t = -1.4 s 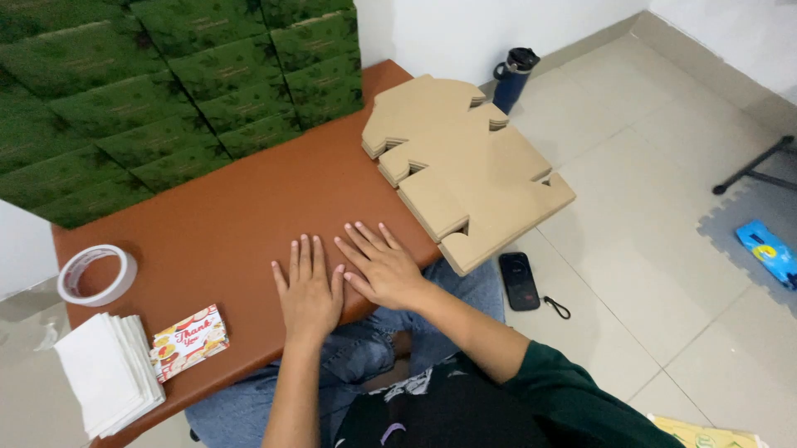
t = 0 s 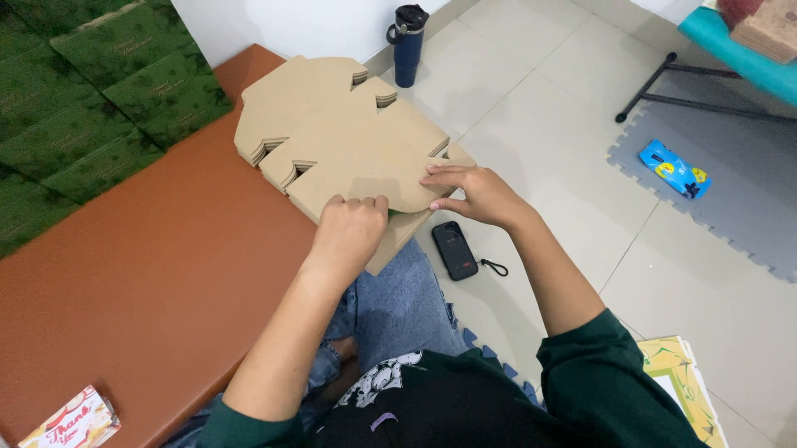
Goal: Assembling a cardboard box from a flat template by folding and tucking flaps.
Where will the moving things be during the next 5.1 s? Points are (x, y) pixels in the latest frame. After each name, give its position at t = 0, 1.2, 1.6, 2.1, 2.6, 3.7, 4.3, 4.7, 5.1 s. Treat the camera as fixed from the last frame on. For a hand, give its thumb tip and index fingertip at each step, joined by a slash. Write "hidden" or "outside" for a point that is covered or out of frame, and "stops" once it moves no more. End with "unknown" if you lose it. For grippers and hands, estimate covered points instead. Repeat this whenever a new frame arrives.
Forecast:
green and brown cardboard box template: (349, 139) (195, 290) (157, 310) (176, 290) (182, 289) (186, 296) (174, 271) (183, 272) (177, 275)
left hand: (372, 211)/(372, 216) (219, 434)/(212, 408) (186, 411)/(183, 404) (184, 372)/(164, 348) (167, 401)/(100, 374) (179, 424)/(172, 366) (107, 350)/(40, 339) (130, 344)/(99, 319) (125, 345)/(80, 317)
right hand: (431, 206)/(421, 182) (304, 330)/(292, 328) (265, 327)/(243, 335) (247, 298)/(225, 295) (217, 391)/(189, 344) (328, 295)/(278, 280) (254, 230)/(249, 193) (257, 238)/(236, 214) (176, 293)/(171, 253)

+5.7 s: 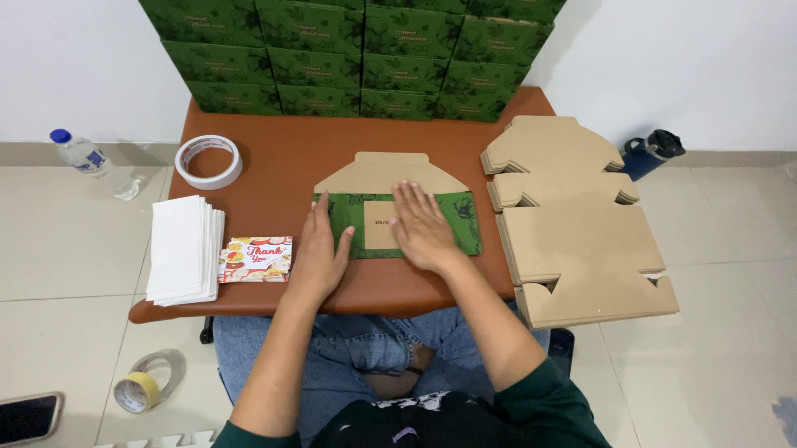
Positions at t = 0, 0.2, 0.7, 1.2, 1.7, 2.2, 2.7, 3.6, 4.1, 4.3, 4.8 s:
green and brown cardboard box template: (395, 214) (395, 214) (393, 207) (397, 167) (387, 196) (382, 197) (382, 195) (377, 196) (381, 202) stops
left hand: (351, 229)/(325, 192) (352, 225)/(329, 175) (345, 213)/(333, 156) (327, 179)/(326, 171) (321, 180)/(309, 186) (321, 179)/(313, 165) (340, 170)/(327, 138) (358, 194)/(370, 165) (374, 220)/(370, 187) (371, 218)/(362, 184) (370, 214)/(348, 185)
right hand: (390, 215)/(395, 186) (440, 203)/(448, 178) (443, 199)/(449, 176) (461, 174)/(448, 165) (456, 179)/(450, 172) (433, 174)/(439, 158) (422, 158)/(424, 150) (440, 194)/(422, 176) (423, 217)/(425, 188) (392, 212)/(395, 183) (385, 183)/(384, 159)

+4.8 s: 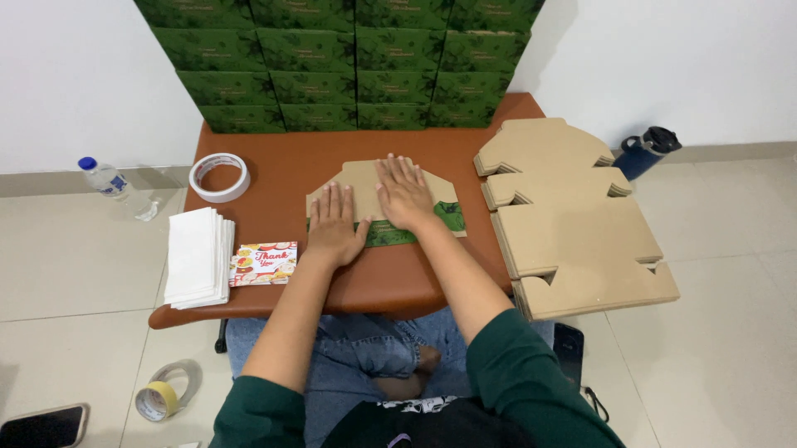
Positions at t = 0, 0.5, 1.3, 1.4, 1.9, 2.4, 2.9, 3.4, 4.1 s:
left hand: (367, 216)/(345, 190) (372, 172)/(356, 145) (345, 165)/(332, 131) (345, 162)/(327, 130) (379, 189)/(377, 165) (374, 197)/(386, 176) (373, 183)/(367, 160) (371, 190)/(361, 165) (351, 199)/(351, 170)
right hand: (379, 186)/(378, 163) (407, 168)/(407, 149) (360, 185)/(357, 161) (340, 200)/(332, 172) (403, 185)/(409, 160) (424, 197)/(447, 170) (403, 200)/(398, 177) (381, 167)/(389, 145) (380, 162)/(388, 142)

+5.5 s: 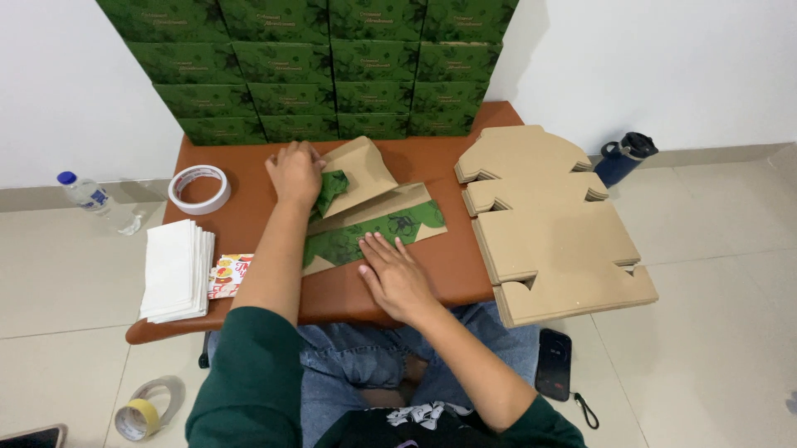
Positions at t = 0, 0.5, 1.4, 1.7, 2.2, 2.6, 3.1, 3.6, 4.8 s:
green and brown cardboard box template: (364, 207) (316, 214) (323, 217) (313, 216) (320, 217) (317, 216) (313, 215) (314, 212) (340, 188)
left hand: (322, 164)/(312, 162) (215, 211)/(202, 211) (193, 217)/(179, 201) (383, 246)/(403, 229) (398, 250)/(408, 202) (389, 239)/(405, 221) (377, 293)/(370, 235) (367, 299)/(360, 236) (367, 214)/(362, 202)
right hand: (362, 268)/(361, 243) (370, 226)/(380, 215) (436, 223)/(425, 219) (437, 244)/(413, 229) (428, 228)/(432, 226) (440, 247)/(421, 231) (405, 252)/(394, 238) (400, 254)/(394, 237) (397, 244)/(405, 217)

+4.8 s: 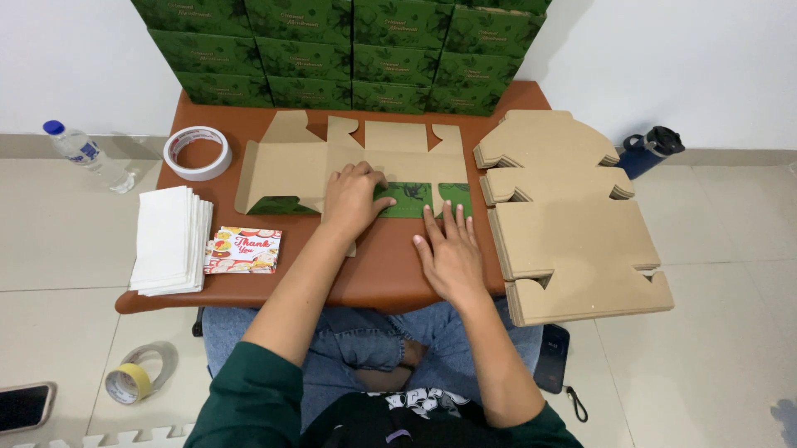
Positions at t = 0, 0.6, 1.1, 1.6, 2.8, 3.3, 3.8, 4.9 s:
green and brown cardboard box template: (361, 172) (357, 173) (355, 177) (351, 173) (357, 183) (358, 200) (361, 205) (353, 201)
left hand: (386, 201)/(382, 188) (350, 233)/(351, 208) (356, 276)/(327, 232) (386, 265)/(360, 210) (362, 226)/(328, 219) (365, 221)/(330, 193) (382, 229)/(343, 199) (385, 229)/(345, 198)
right hand: (416, 237)/(426, 209) (367, 242)/(368, 213) (369, 241)/(367, 213) (379, 239)/(374, 212) (453, 230)/(468, 198) (378, 290)/(382, 260) (449, 290)/(464, 271) (427, 255)/(428, 231)

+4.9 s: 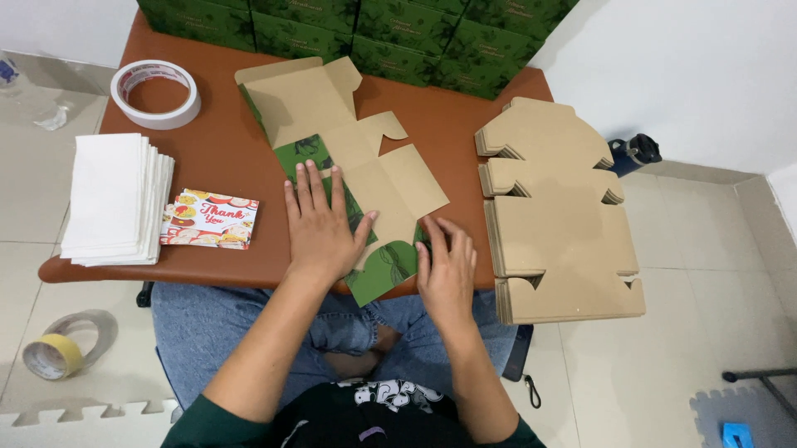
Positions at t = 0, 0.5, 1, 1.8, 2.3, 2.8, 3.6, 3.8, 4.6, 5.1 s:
green and brown cardboard box template: (345, 177) (345, 178) (338, 176) (337, 174) (339, 174) (340, 174) (340, 183) (341, 182) (334, 163) (335, 165)
left hand: (377, 212)/(335, 172) (376, 213)/(335, 172) (392, 221)/(355, 160) (379, 219)/(349, 174) (380, 222)/(347, 174) (382, 223)/(341, 175) (351, 200)/(358, 179) (351, 223)/(352, 207) (365, 205)/(365, 206) (359, 203)/(358, 207)
right hand: (419, 245)/(424, 220) (421, 243)/(431, 213) (411, 249)/(400, 222) (379, 182)/(375, 155) (371, 183)/(367, 147) (370, 163)/(360, 131) (395, 329)/(405, 296) (359, 309)/(373, 298) (411, 246)/(408, 242) (402, 258)/(398, 257)

